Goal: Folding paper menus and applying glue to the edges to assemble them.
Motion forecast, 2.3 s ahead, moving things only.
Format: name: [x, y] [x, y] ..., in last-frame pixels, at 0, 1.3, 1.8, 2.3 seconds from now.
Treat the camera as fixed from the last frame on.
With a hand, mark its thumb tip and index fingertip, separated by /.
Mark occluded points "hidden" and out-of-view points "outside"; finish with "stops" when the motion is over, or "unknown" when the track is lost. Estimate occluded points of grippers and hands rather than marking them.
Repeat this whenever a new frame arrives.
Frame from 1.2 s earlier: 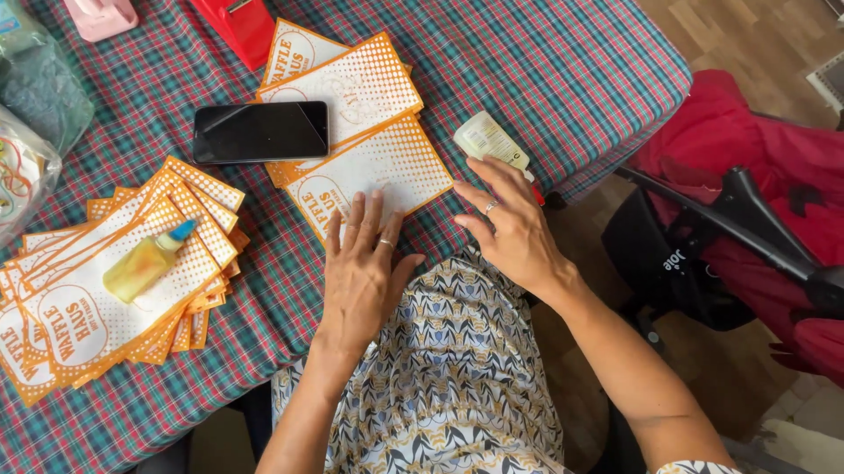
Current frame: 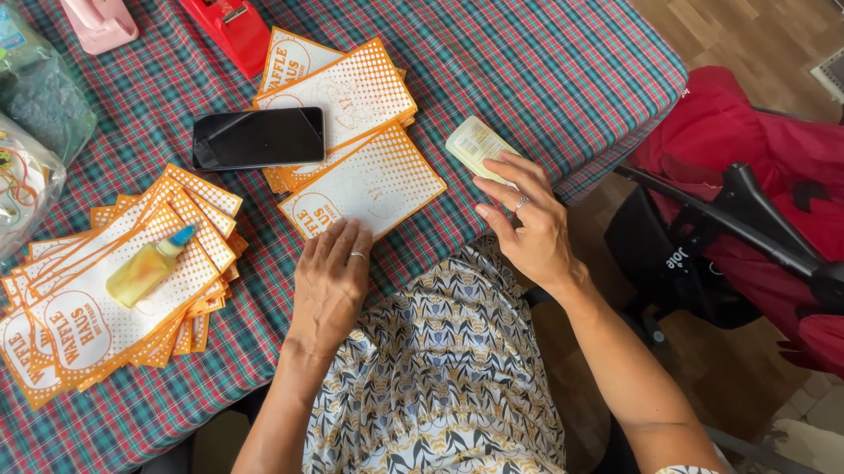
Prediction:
orange and white paper menu: [364, 192] [330, 247] [339, 232] [338, 245]
white glue bottle with red tip: [485, 154] [485, 154] [490, 157] [503, 155]
left hand: [366, 244]/[369, 233] [319, 256]/[298, 229] [344, 252]/[397, 220] [366, 245]/[354, 214]
right hand: [476, 203]/[473, 180] [421, 264]/[378, 259] [494, 178]/[509, 126] [499, 171]/[517, 126]

